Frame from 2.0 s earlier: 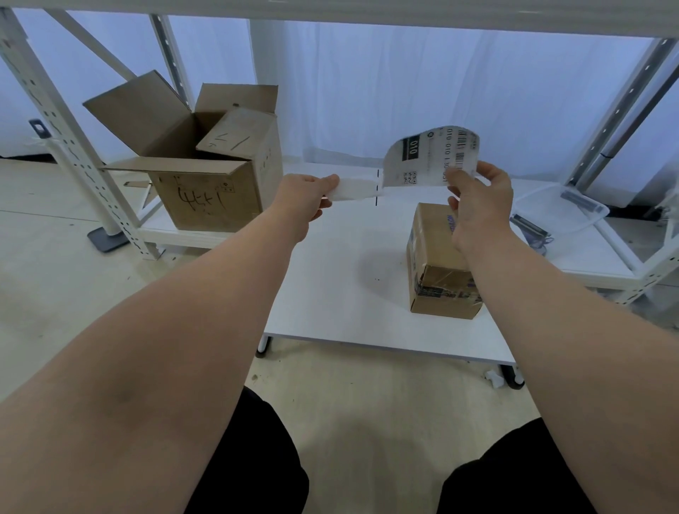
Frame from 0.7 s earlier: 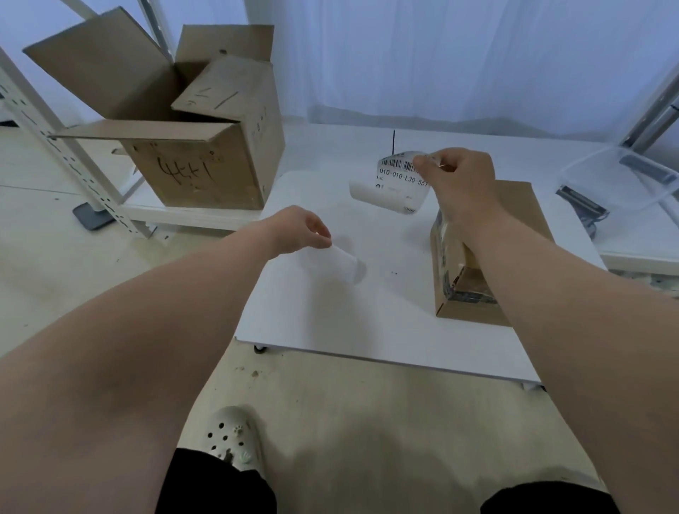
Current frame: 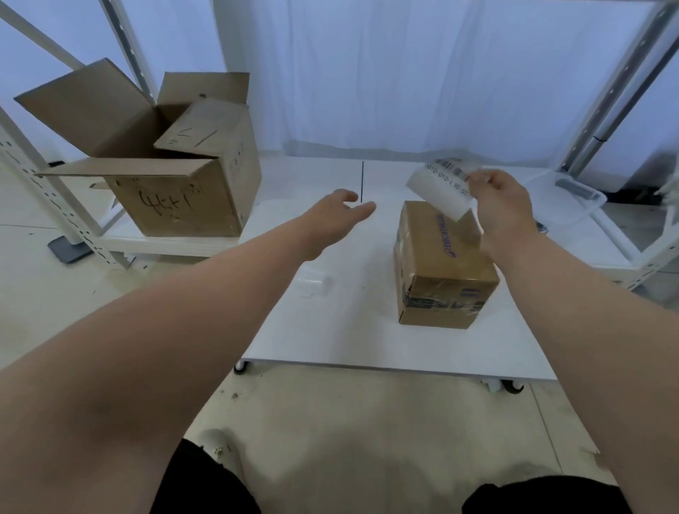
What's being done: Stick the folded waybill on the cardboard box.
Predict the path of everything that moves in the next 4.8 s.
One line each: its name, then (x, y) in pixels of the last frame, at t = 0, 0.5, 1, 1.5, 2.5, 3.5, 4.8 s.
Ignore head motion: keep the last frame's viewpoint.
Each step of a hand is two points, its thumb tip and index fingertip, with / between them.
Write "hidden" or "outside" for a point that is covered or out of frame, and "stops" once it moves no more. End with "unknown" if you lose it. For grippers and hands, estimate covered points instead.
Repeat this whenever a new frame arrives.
white printed waybill: (443, 187) (437, 243) (414, 242) (405, 230) (391, 226) (388, 237) (385, 238)
small taped cardboard box: (442, 265) (391, 284) stops
left hand: (374, 202)/(356, 196) (388, 256)/(362, 224) (363, 257)/(356, 227) (358, 223)/(359, 229) (360, 235)/(371, 220) (367, 255)/(367, 224) (367, 249)/(368, 236)
right hand: (473, 171)/(471, 177) (441, 231)/(435, 234) (417, 229)/(414, 229) (421, 235)/(412, 223) (409, 236)/(418, 197) (407, 253)/(402, 231) (404, 243)/(398, 243)

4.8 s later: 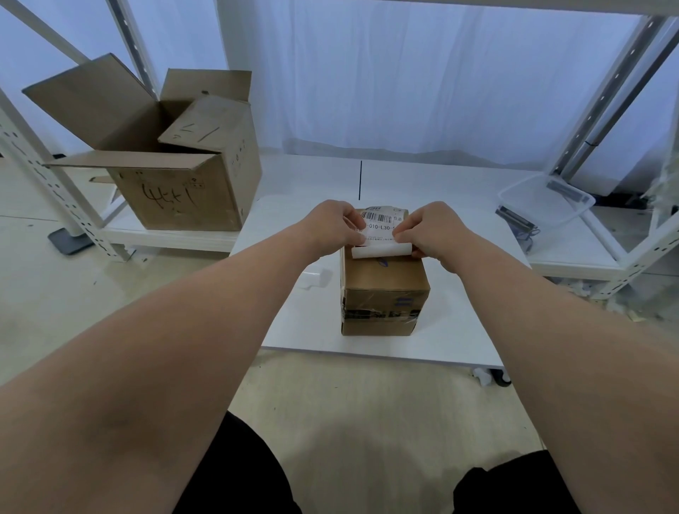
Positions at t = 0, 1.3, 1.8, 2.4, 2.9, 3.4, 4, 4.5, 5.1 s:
white printed waybill: (381, 232) (381, 237) (382, 238) (381, 239) (382, 239) (381, 238) (380, 242) (381, 253) (380, 251)
left hand: (363, 242)/(364, 230) (358, 240)/(382, 239) (349, 240)/(379, 237) (324, 225)/(365, 234) (347, 234)/(361, 240) (362, 237)/(350, 244) (384, 251)/(360, 253) (365, 245)/(335, 258) (362, 241)/(342, 256)
right hand: (399, 237)/(393, 237) (396, 238)/(390, 237) (396, 239)/(386, 240) (406, 245)/(396, 237) (395, 243)/(423, 231) (396, 241)/(402, 237) (373, 254)/(396, 247) (390, 252)/(408, 257) (397, 247)/(408, 256)

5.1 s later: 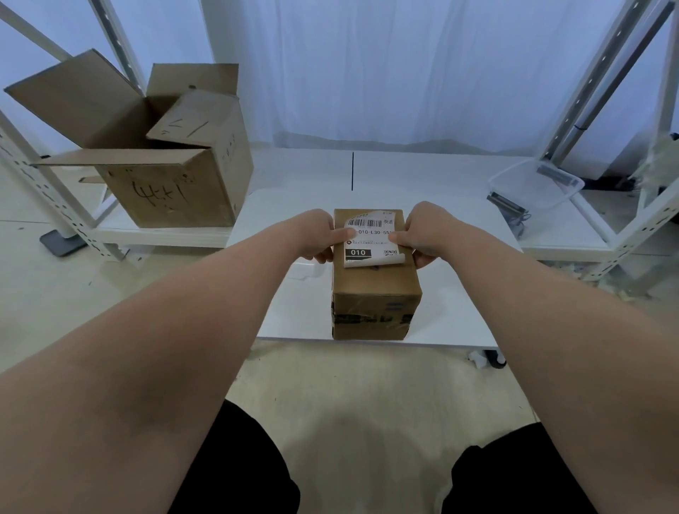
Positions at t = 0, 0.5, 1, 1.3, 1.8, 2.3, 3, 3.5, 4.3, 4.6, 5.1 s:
left hand: (355, 229)/(335, 246) (352, 228)/(336, 242) (360, 233)/(336, 239) (351, 228)/(345, 235) (366, 234)/(342, 220) (365, 236)/(339, 206) (370, 233)/(339, 212) (364, 229)/(335, 206) (364, 223)/(340, 209) stops
right hand: (389, 235)/(400, 243) (392, 234)/(400, 238) (379, 236)/(393, 240) (389, 234)/(397, 239) (388, 230)/(393, 234) (376, 229)/(386, 203) (371, 234)/(386, 205) (379, 226)/(392, 201) (381, 224)/(389, 200) (389, 221)/(388, 202) (387, 220)/(387, 202)

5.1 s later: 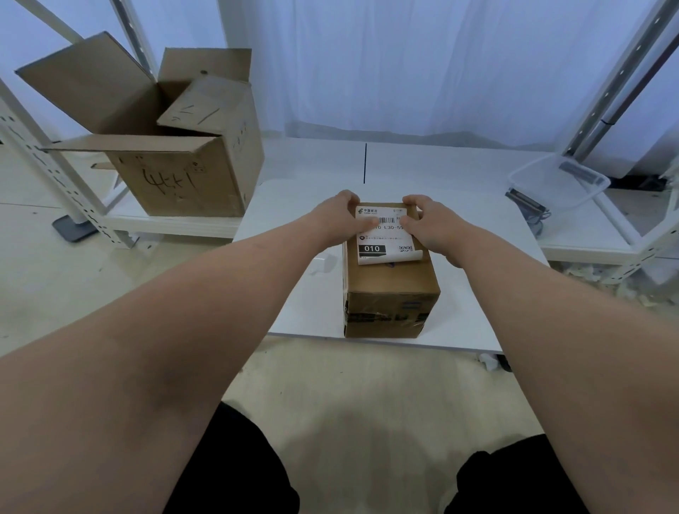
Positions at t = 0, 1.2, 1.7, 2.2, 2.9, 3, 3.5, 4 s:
left hand: (379, 220)/(359, 201) (374, 215)/(358, 200) (379, 213)/(361, 202) (366, 207)/(360, 202) (362, 209)/(362, 203) (361, 208)/(361, 203) (356, 208)/(358, 203) (374, 202)/(360, 206)
right hand: (403, 215)/(403, 196) (393, 222)/(401, 199) (401, 216)/(404, 196) (402, 218)/(404, 198) (370, 214)/(399, 206) (362, 215)/(398, 209) (370, 208)/(399, 213) (407, 207)/(404, 205)

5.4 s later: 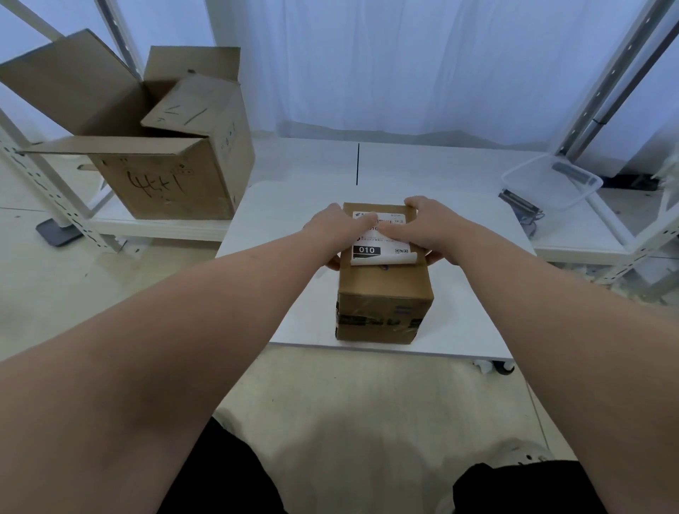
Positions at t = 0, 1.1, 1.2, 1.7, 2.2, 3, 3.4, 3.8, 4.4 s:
left hand: (375, 213)/(353, 222) (375, 220)/(352, 187) (375, 225)/(361, 193) (362, 222)/(372, 209) (336, 223)/(372, 230) (388, 256)/(375, 225) (389, 240)/(369, 219) (391, 246)/(366, 201) (363, 238)/(343, 192)
right hand: (376, 224)/(403, 200) (380, 218)/(398, 194) (380, 218)/(396, 188) (420, 224)/(393, 224) (404, 230)/(404, 233) (390, 231)/(389, 214) (398, 230)/(401, 206) (395, 234)/(404, 205) (390, 234)/(400, 209)

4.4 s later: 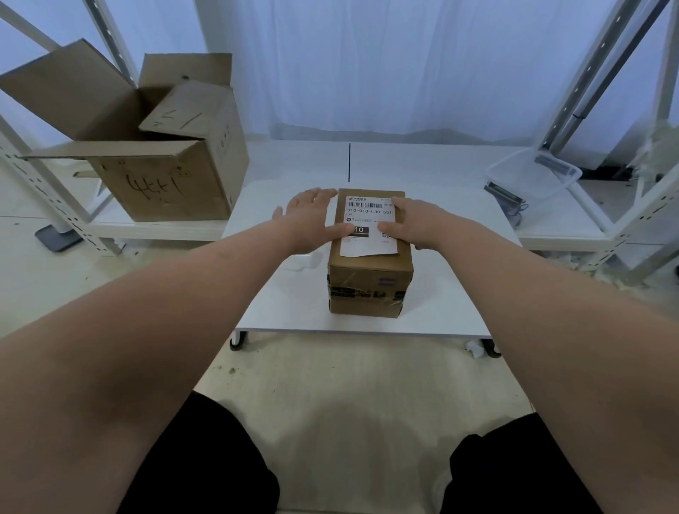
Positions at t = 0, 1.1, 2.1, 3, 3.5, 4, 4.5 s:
left hand: (354, 227)/(334, 185) (350, 223)/(347, 199) (351, 222)/(347, 200) (388, 249)/(360, 205) (387, 255)/(359, 204) (343, 258)/(351, 213) (343, 259)/(353, 211)
right hand: (378, 222)/(388, 200) (350, 242)/(377, 202) (377, 225)/(380, 201) (376, 232)/(375, 206) (390, 241)/(379, 215) (387, 255)/(379, 215) (389, 259)/(384, 211)

